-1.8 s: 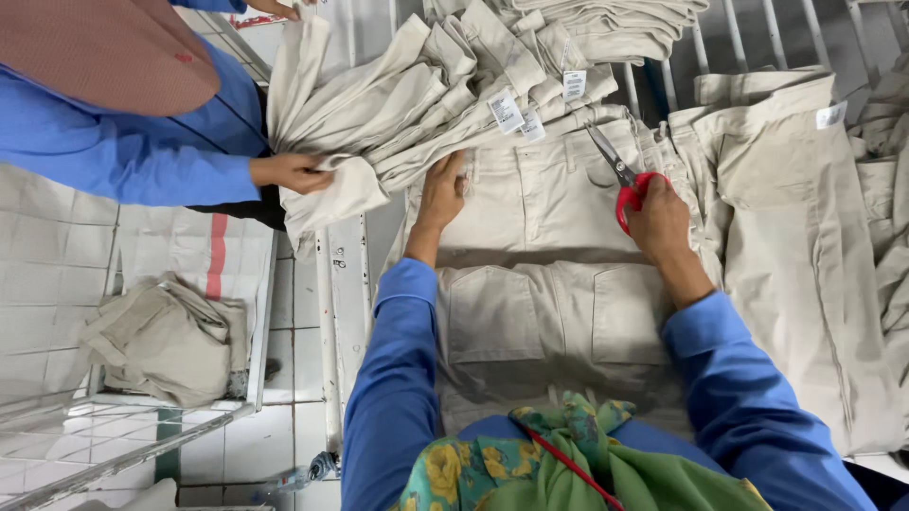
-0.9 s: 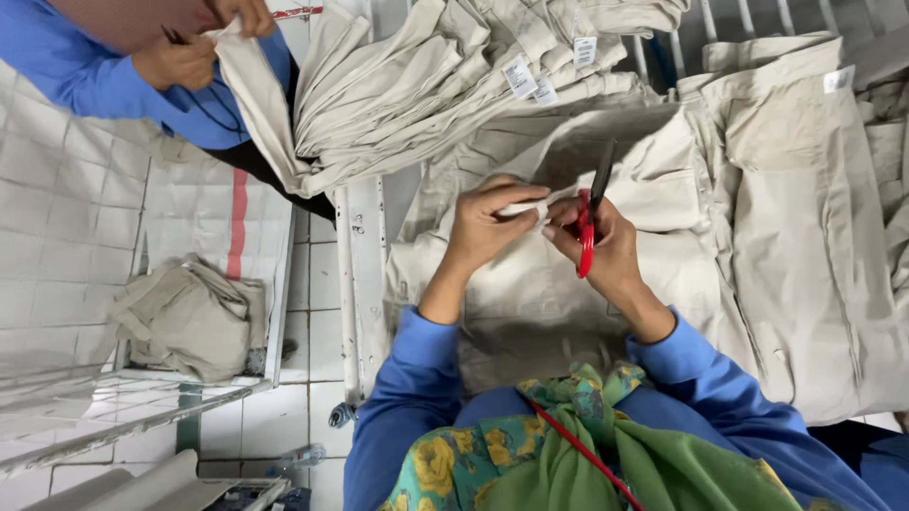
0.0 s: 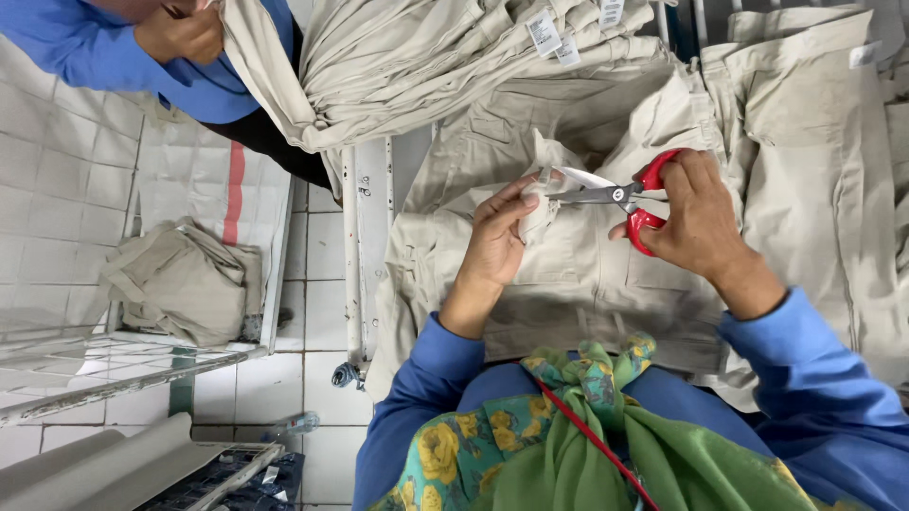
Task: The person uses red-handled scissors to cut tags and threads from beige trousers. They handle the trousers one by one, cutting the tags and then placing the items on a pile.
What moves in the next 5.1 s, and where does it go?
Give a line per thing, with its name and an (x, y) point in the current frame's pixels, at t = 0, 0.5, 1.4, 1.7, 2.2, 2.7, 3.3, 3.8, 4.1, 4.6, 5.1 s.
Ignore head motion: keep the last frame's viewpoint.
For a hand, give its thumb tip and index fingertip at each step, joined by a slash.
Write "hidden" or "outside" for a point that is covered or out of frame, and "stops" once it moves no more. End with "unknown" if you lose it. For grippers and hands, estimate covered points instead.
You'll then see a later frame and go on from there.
red-handled scissors: (622, 194) (620, 193) (700, 166) (648, 180) (681, 188) (665, 203) (643, 203) (648, 232) (622, 199) (681, 195) (675, 212)
beige trousers: (575, 206) (569, 211) (605, 149) (588, 170) (594, 191) (587, 189) (571, 190) (577, 181) (570, 188) (572, 217) (576, 222)
left hand: (536, 200)/(539, 179) (553, 207)/(560, 179) (622, 102)/(636, 96) (611, 161)/(621, 144) (622, 221)/(630, 209) (595, 226)/(598, 189) (574, 229)/(585, 215) (589, 166)/(593, 152) (591, 191)/(592, 177) (619, 226)/(624, 208) (610, 235)/(612, 204)
right hand: (612, 220)/(647, 181) (606, 224)/(670, 203) (663, 184)/(675, 184) (612, 186)/(635, 181) (629, 214)/(641, 200) (651, 230)/(711, 189) (614, 223)/(619, 206) (602, 227)/(622, 217) (601, 211)/(615, 202) (638, 224)/(647, 204) (658, 236)/(719, 198)

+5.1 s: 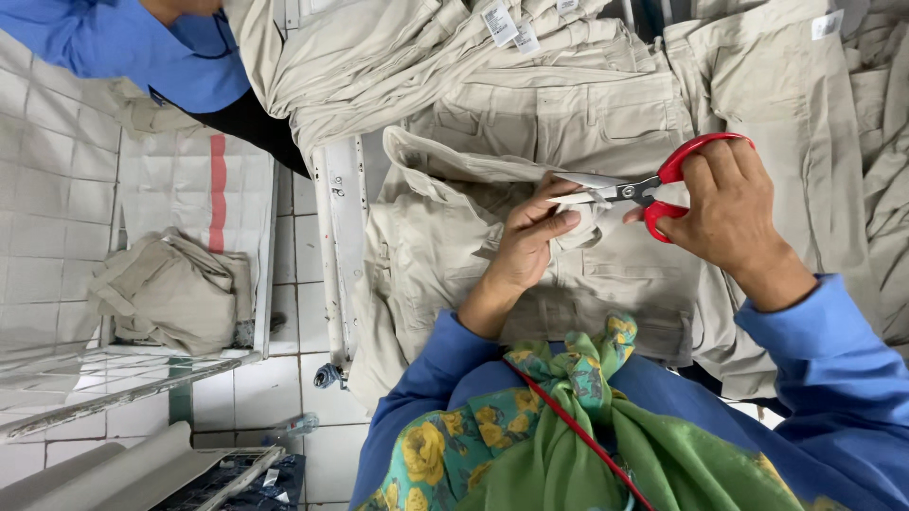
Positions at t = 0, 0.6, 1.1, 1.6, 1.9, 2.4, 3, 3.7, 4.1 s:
red-handled scissors: (635, 190) (555, 241) (591, 195) (571, 192) (581, 171) (596, 190) (549, 189) (531, 208) (492, 182)
beige trousers: (540, 206) (511, 206) (525, 223) (527, 223) (536, 234) (540, 237) (519, 242) (511, 250) (504, 241)
left hand: (573, 217)/(574, 186) (527, 219)/(529, 220) (510, 205)/(500, 188) (525, 191)/(534, 180) (537, 217)/(541, 196) (525, 213)/(527, 192) (509, 247)/(508, 221) (470, 211)/(468, 196) (462, 183)/(455, 173)
right hand: (620, 215)/(677, 173) (538, 257)/(557, 239) (542, 216)/(562, 203) (548, 199)/(560, 190) (548, 199)/(555, 185) (584, 214)/(630, 167) (517, 216)/(520, 197) (494, 213)/(505, 200) (477, 195)/(485, 177)

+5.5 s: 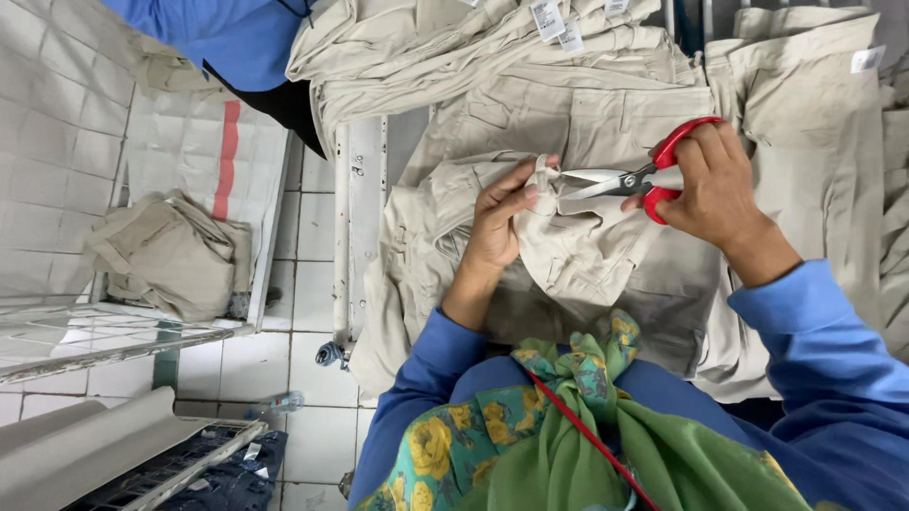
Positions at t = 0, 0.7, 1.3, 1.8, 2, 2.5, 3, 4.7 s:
red-handled scissors: (635, 182) (603, 169) (555, 188) (571, 180) (522, 179) (556, 167) (591, 172) (797, 50)
beige trousers: (554, 234) (550, 234) (529, 237) (547, 234) (545, 234) (535, 243) (537, 240) (583, 118)
left hand: (538, 194)/(546, 165) (543, 208)/(552, 178) (469, 230)/(458, 219) (504, 176)/(503, 159) (499, 170)/(501, 163) (514, 187)/(518, 180) (499, 189)/(506, 157) unknown
right hand: (618, 205)/(668, 160) (594, 180)/(651, 150) (528, 205)/(533, 186) (533, 179)/(547, 159) (505, 180)/(522, 163) (537, 177)/(548, 167) (583, 181)/(614, 145) (792, 95)/(792, 91)

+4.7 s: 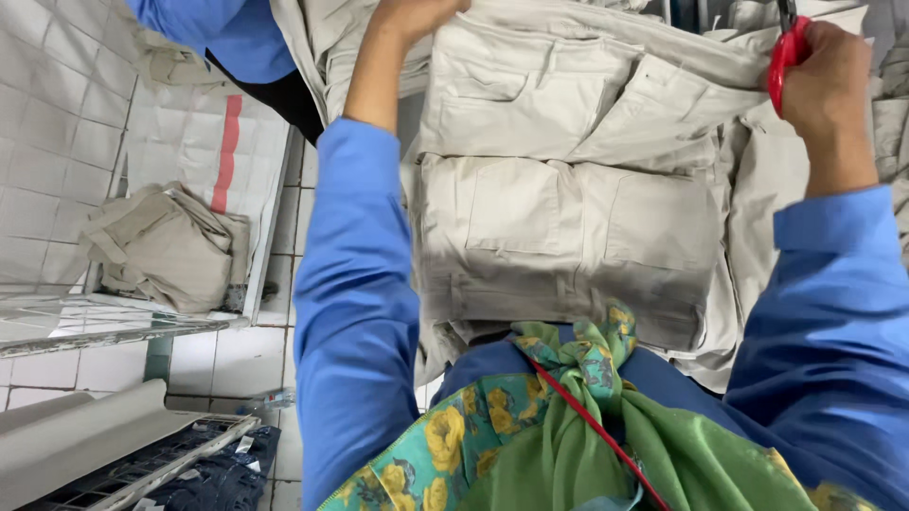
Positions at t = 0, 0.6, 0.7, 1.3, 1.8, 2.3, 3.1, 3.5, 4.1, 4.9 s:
red-handled scissors: (790, 35) (735, 276) (735, 206) (604, 102) (581, 159) (611, 143) (656, 153) (668, 169) (644, 139) (665, 161)
beige trousers: (582, 106) (562, 227) stops
beige trousers: (577, 114) (577, 114) (577, 114) (570, 108) (569, 135) (576, 129) (561, 107) (564, 115) (579, 119) (575, 127)
right hand: (785, 80)/(786, 75) (699, 297)/(707, 287) (692, 232)/(707, 224) (566, 128)/(583, 119) (557, 170)/(569, 164) (592, 164)/(624, 143) (636, 168)/(653, 170) (645, 168)/(650, 178) (601, 150)/(623, 144) (642, 185)/(693, 151)

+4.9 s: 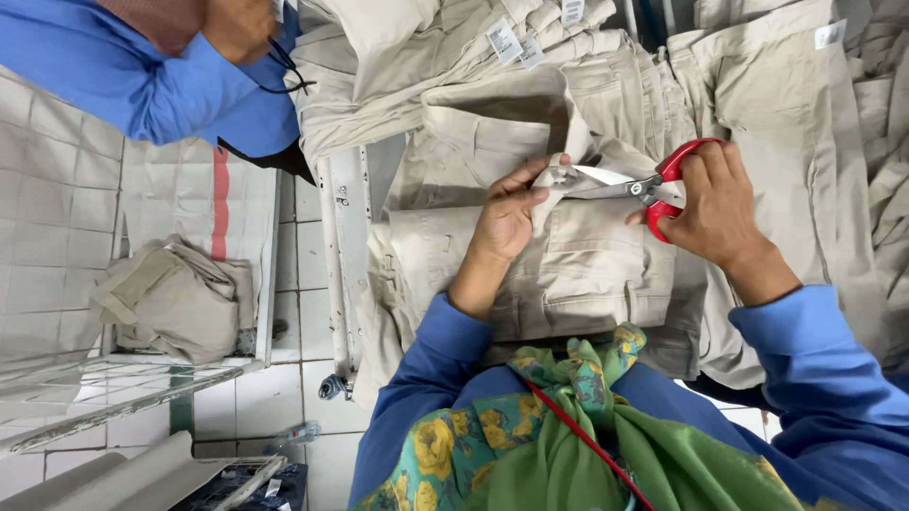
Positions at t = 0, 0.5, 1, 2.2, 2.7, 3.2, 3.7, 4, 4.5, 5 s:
red-handled scissors: (641, 187) (610, 182) (556, 235) (643, 182) (641, 199) (639, 201) (575, 270) (578, 200) (598, 167) (611, 188)
beige trousers: (547, 159) (539, 159) (542, 160) (556, 202) (548, 207) (545, 213) (535, 222) (540, 226) (542, 229) (547, 224)
left hand: (546, 195)/(557, 161) (551, 213)/(550, 178) (547, 168)/(531, 150) (595, 227)/(599, 210) (565, 226)/(571, 202) (577, 248)/(582, 206) (513, 194)/(492, 178) (529, 199)/(527, 182) (557, 212)/(564, 196) (536, 220)/(536, 181)
right hand: (621, 213)/(668, 175) (599, 197)/(651, 178) (529, 264)/(543, 228) (598, 209)/(605, 192) (645, 206)/(685, 183) (610, 218)/(627, 201) (548, 293)/(569, 267) (548, 214)/(562, 199) (568, 199)/(574, 185) (616, 194)/(638, 168)

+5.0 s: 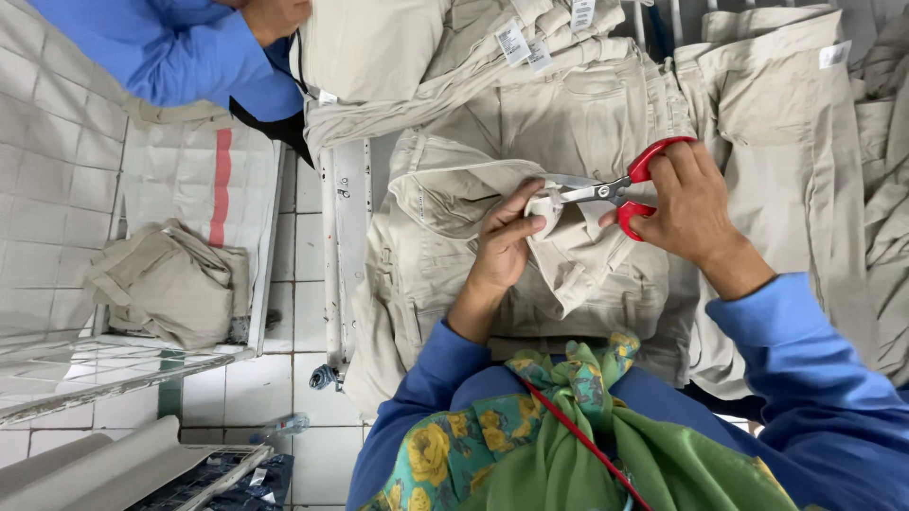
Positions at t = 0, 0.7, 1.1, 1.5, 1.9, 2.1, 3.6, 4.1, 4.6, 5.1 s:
red-handled scissors: (612, 190) (583, 176) (533, 200) (533, 183) (553, 167) (563, 163) (527, 226) (507, 177) (545, 178) (528, 179)
beige trousers: (547, 224) (530, 226) (513, 225) (513, 229) (523, 230) (528, 231) (524, 240) (517, 244) (528, 248) (531, 247)
left hand: (535, 219)/(538, 181) (519, 225)/(523, 190) (482, 193)/(453, 186) (487, 191)/(481, 177) (511, 201)/(518, 188) (522, 217)/(527, 196) (449, 176)/(436, 158) (472, 193)/(469, 182) (473, 205)/(470, 177) (484, 217)/(479, 193)
right hand: (617, 197)/(640, 172) (553, 205)/(557, 181) (503, 220)/(508, 204) (502, 203)/(512, 184) (532, 191)/(537, 178) (534, 202)/(538, 184) (489, 231)/(500, 211) (496, 197)/(498, 183) (537, 185)/(547, 164) (536, 183)/(562, 162)

